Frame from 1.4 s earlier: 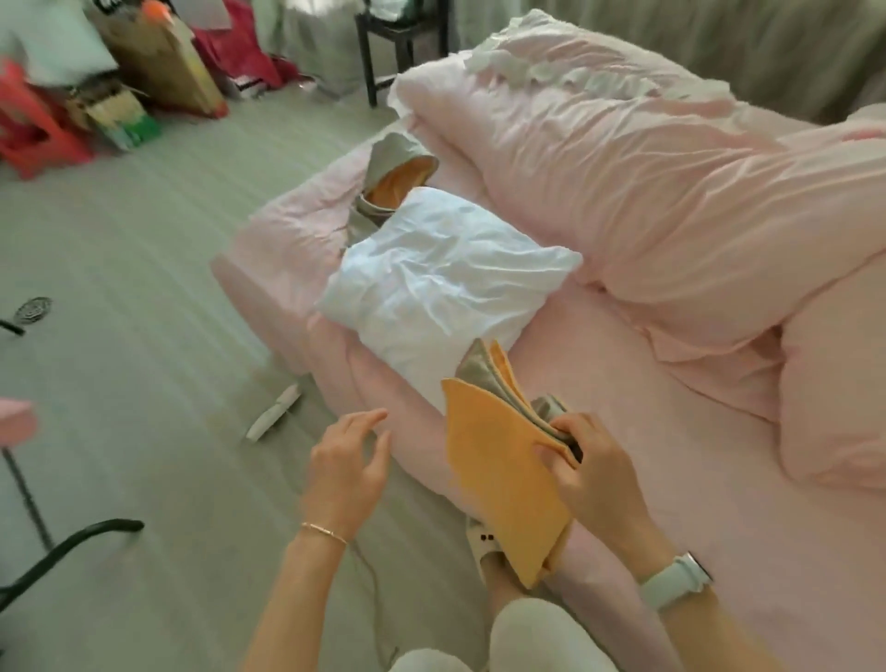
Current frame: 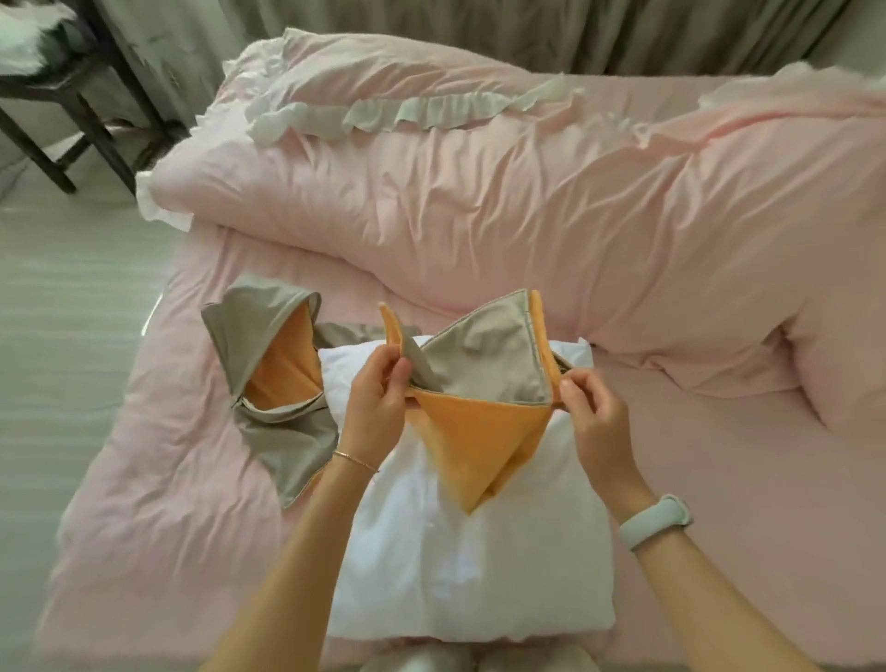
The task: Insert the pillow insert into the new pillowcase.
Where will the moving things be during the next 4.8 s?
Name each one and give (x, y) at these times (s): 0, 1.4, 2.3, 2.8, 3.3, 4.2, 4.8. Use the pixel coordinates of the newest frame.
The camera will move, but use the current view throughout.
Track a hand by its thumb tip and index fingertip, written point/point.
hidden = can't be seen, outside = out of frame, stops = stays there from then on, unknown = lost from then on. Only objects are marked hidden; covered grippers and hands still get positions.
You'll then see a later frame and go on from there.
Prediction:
khaki and orange zippered pillowcase: (478, 395) (485, 376) (491, 467) (488, 473) (485, 476) (492, 471) (498, 467)
left hand: (398, 358)/(412, 368) (437, 304)/(437, 310) (456, 464)/(458, 470) (424, 504)/(436, 484) (412, 486)/(411, 489) (401, 453)/(406, 438) (403, 447)/(408, 436)
right hand: (560, 380)/(554, 390) (513, 367)/(510, 360) (526, 466)/(517, 459) (534, 517)/(527, 472) (493, 538)/(481, 494) (419, 443)/(426, 449) (452, 451)/(455, 458)

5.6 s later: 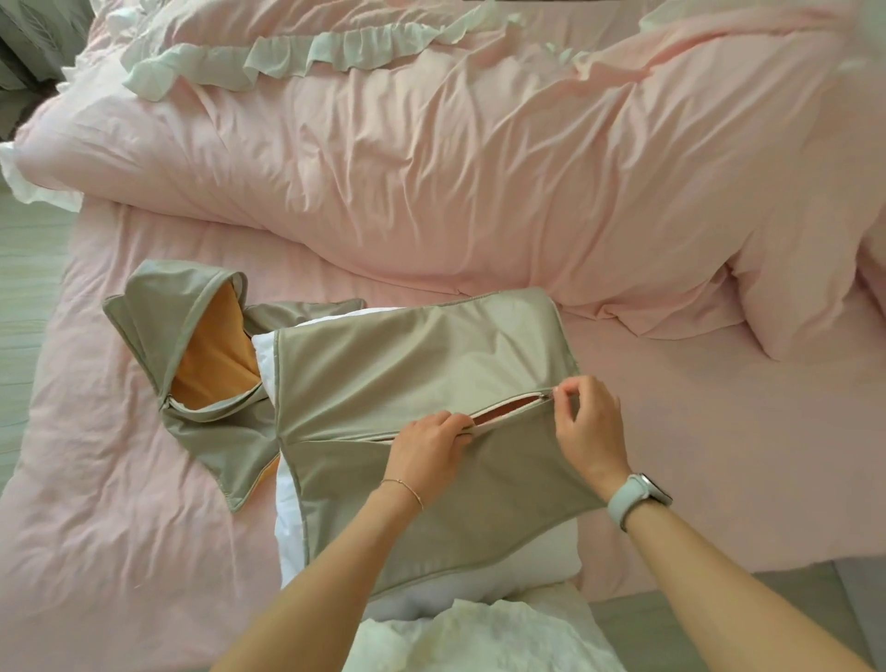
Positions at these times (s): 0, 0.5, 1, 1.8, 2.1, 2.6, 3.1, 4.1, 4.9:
khaki and orange zippered pillowcase: (429, 430) (431, 430) (421, 416) (213, 192) (261, 257) (265, 244) (382, 263) (279, 245) (279, 245)
white pillow insert: (478, 575) (478, 575) (478, 575) (478, 575) (478, 575) (434, 438) (450, 448) (445, 449) (451, 431)
left hand: (469, 434)/(468, 429) (431, 413)/(420, 416) (419, 371)/(419, 369) (240, 236)/(245, 241) (256, 304)/(273, 315) (246, 285)/(255, 305) (327, 267)/(326, 288) (365, 363)/(309, 342) (375, 317)/(371, 318)
right hand: (560, 388)/(562, 398) (557, 388)/(557, 371) (490, 399)/(490, 402) (405, 290)/(399, 269) (367, 313)/(378, 293) (397, 332)/(410, 337) (447, 367)/(440, 338) (396, 364)/(404, 308) (414, 328)/(415, 275)

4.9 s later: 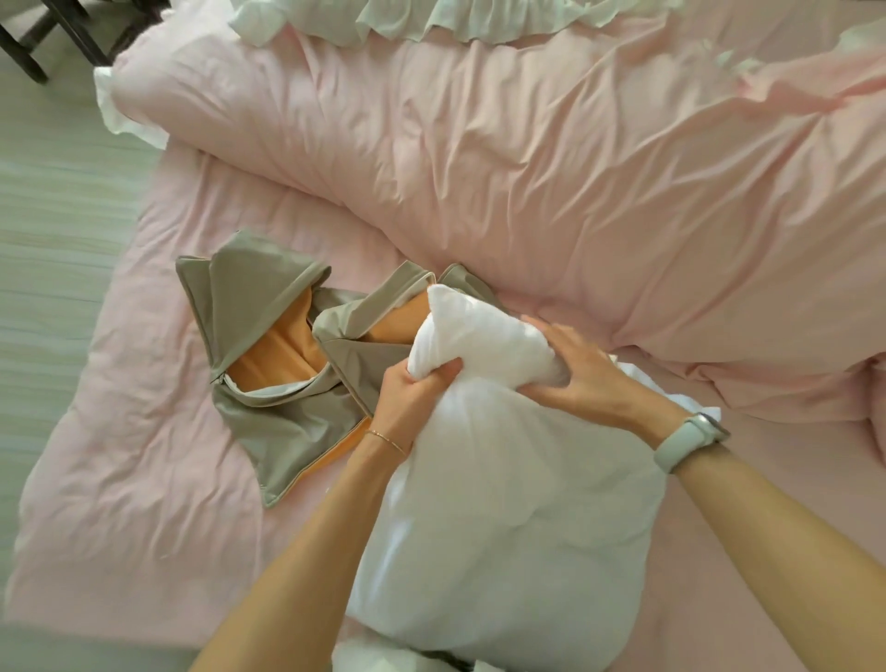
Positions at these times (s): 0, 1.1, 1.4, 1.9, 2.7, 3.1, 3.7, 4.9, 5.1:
khaki and orange zippered pillowcase: (388, 330) (388, 330) (410, 292) (396, 295) (413, 297) (397, 291) (404, 316) (580, 436) (564, 410)
white pillow insert: (512, 492) (496, 474) (485, 468) (489, 491) (498, 498) (490, 473) (487, 465) (656, 553) (656, 553)
left hand: (462, 360)/(458, 361) (433, 339)/(418, 327) (379, 300)/(369, 291) (342, 268)/(359, 282) (406, 346)/(415, 321) (404, 347)/(397, 308) (393, 368)/(387, 342) (486, 408)/(492, 407) (509, 385)/(516, 381)
right hand: (507, 385)/(515, 316) (486, 345)/(482, 318) (469, 352)/(482, 322) (423, 390)/(428, 353) (432, 343)/(459, 342) (465, 398)/(476, 330) (497, 368)/(505, 326) (497, 369)/(475, 347) (496, 366)/(477, 343)

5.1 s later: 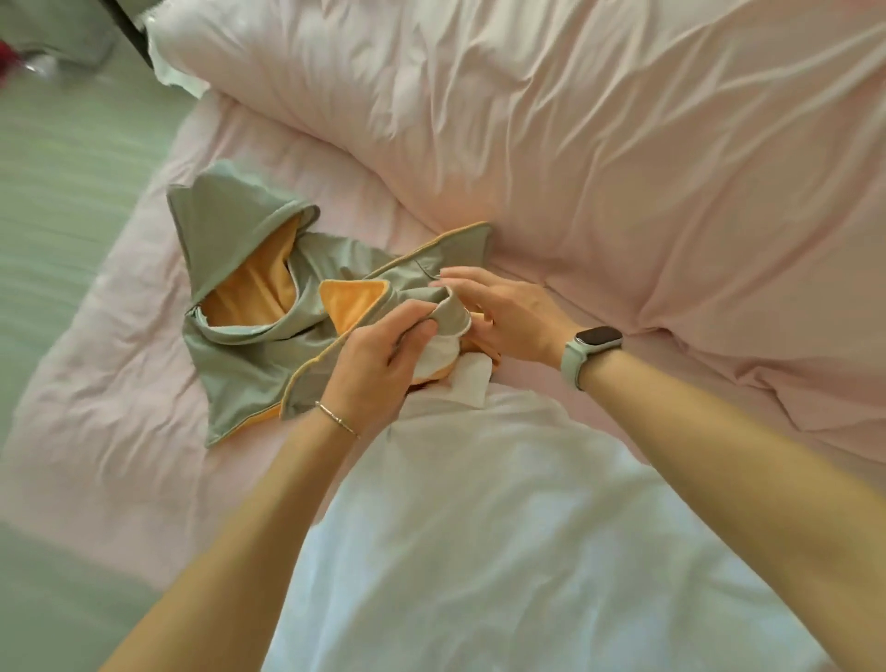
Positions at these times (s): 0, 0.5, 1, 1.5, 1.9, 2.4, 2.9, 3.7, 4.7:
khaki and orange zippered pillowcase: (401, 298) (683, 139) (555, 326) (544, 342) (524, 339) (524, 342) (532, 345) (563, 338) (555, 319)
white pillow insert: (519, 554) (519, 554) (547, 566) (497, 512) (511, 531) (528, 531) (537, 547) (597, 543) (615, 508)
left hand: (431, 318)/(449, 320) (563, 164)/(552, 128) (470, 311)/(454, 303) (459, 336)/(466, 349) (445, 346)/(440, 369) (475, 375)/(461, 397) (492, 376)/(478, 396) (561, 374)/(548, 359) (593, 342)/(598, 349)
right hand: (454, 315)/(436, 286) (773, 215)/(783, 187) (495, 391)/(514, 377) (503, 377)/(509, 383) (499, 382)/(516, 379) (457, 397)/(463, 369) (478, 421)/(494, 388) (621, 448)/(610, 458) (509, 395)/(531, 350)

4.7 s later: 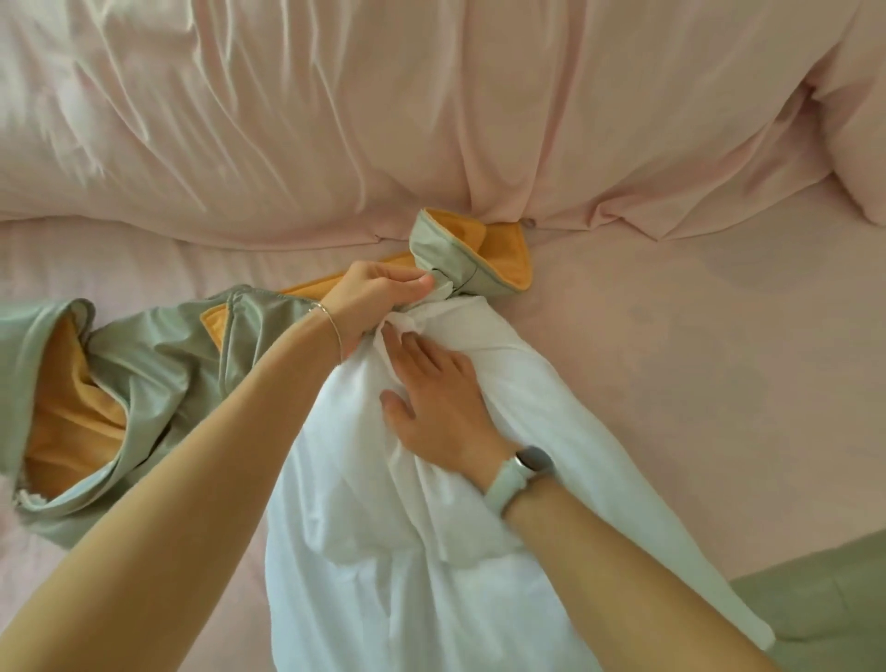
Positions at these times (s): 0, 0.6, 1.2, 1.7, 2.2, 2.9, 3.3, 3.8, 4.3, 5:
khaki and orange zippered pillowcase: (381, 284) (371, 301) (343, 294) (326, 301) (313, 308) (301, 307) (285, 311) (268, 318) (265, 333) (309, 324)
white pillow insert: (471, 506) (482, 486) (422, 512) (396, 507) (422, 502) (412, 502) (386, 505) (381, 497) (380, 522) (408, 494)
left hand: (435, 282)/(444, 285) (436, 291)/(448, 305) (349, 315)/(359, 312) (338, 339)/(323, 315) (275, 332)/(287, 332) (204, 382)/(209, 369) (211, 372)/(212, 370) (191, 374)/(199, 377) (236, 419)/(230, 400) (440, 385)/(415, 347)
right hand: (384, 386)/(387, 323) (533, 310)/(549, 288) (360, 321)/(366, 329) (382, 372)/(382, 319) (317, 399)/(308, 362) (280, 466)/(254, 416) (269, 468)/(236, 421) (264, 465)/(245, 411) (270, 414)/(268, 403) (420, 277)/(419, 282)

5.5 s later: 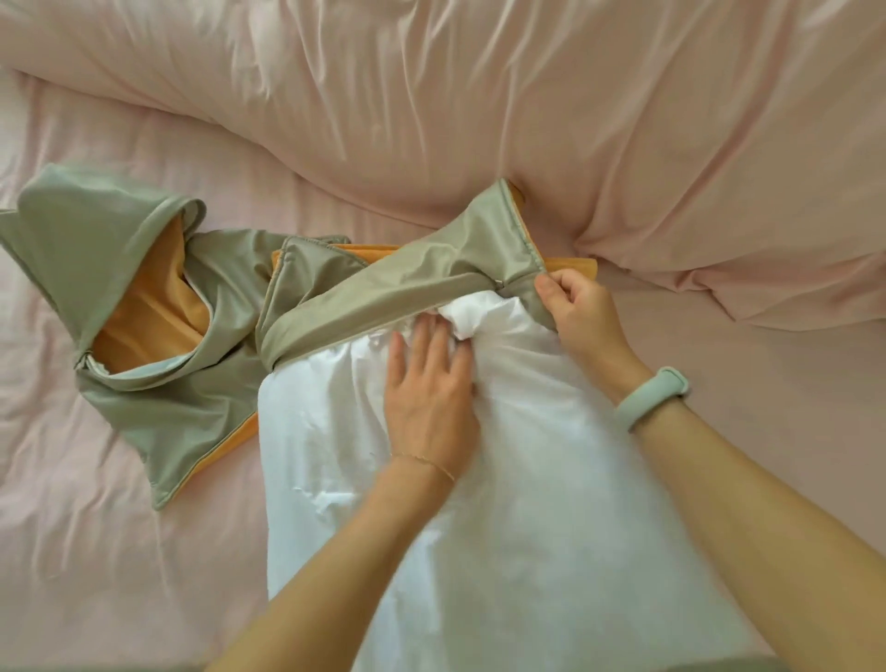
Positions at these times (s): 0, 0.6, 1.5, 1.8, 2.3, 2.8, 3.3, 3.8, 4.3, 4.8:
khaki and orange zippered pillowcase: (415, 284) (432, 296) (426, 304) (444, 231) (486, 206) (460, 255) (463, 272) (463, 283) (458, 288) (453, 298)
white pillow insert: (485, 492) (493, 530) (464, 531) (506, 498) (537, 460) (530, 466) (489, 503) (489, 502) (481, 499) (494, 519)
left hand: (449, 382)/(452, 344) (465, 357)/(432, 325) (385, 450)/(358, 392) (454, 415)/(479, 358) (456, 235)/(439, 257) (416, 304)/(413, 345) (347, 339)/(335, 327) (429, 321)/(428, 321) (422, 327)/(417, 342) (427, 361)/(438, 343)
right hand: (537, 275)/(532, 296) (553, 312)/(549, 324) (369, 367)/(371, 356) (448, 310)/(463, 253) (548, 309)/(505, 283) (469, 313)/(470, 306) (466, 389)/(468, 328) (438, 410)/(453, 352) (409, 382)/(411, 339) (545, 395)/(546, 354)

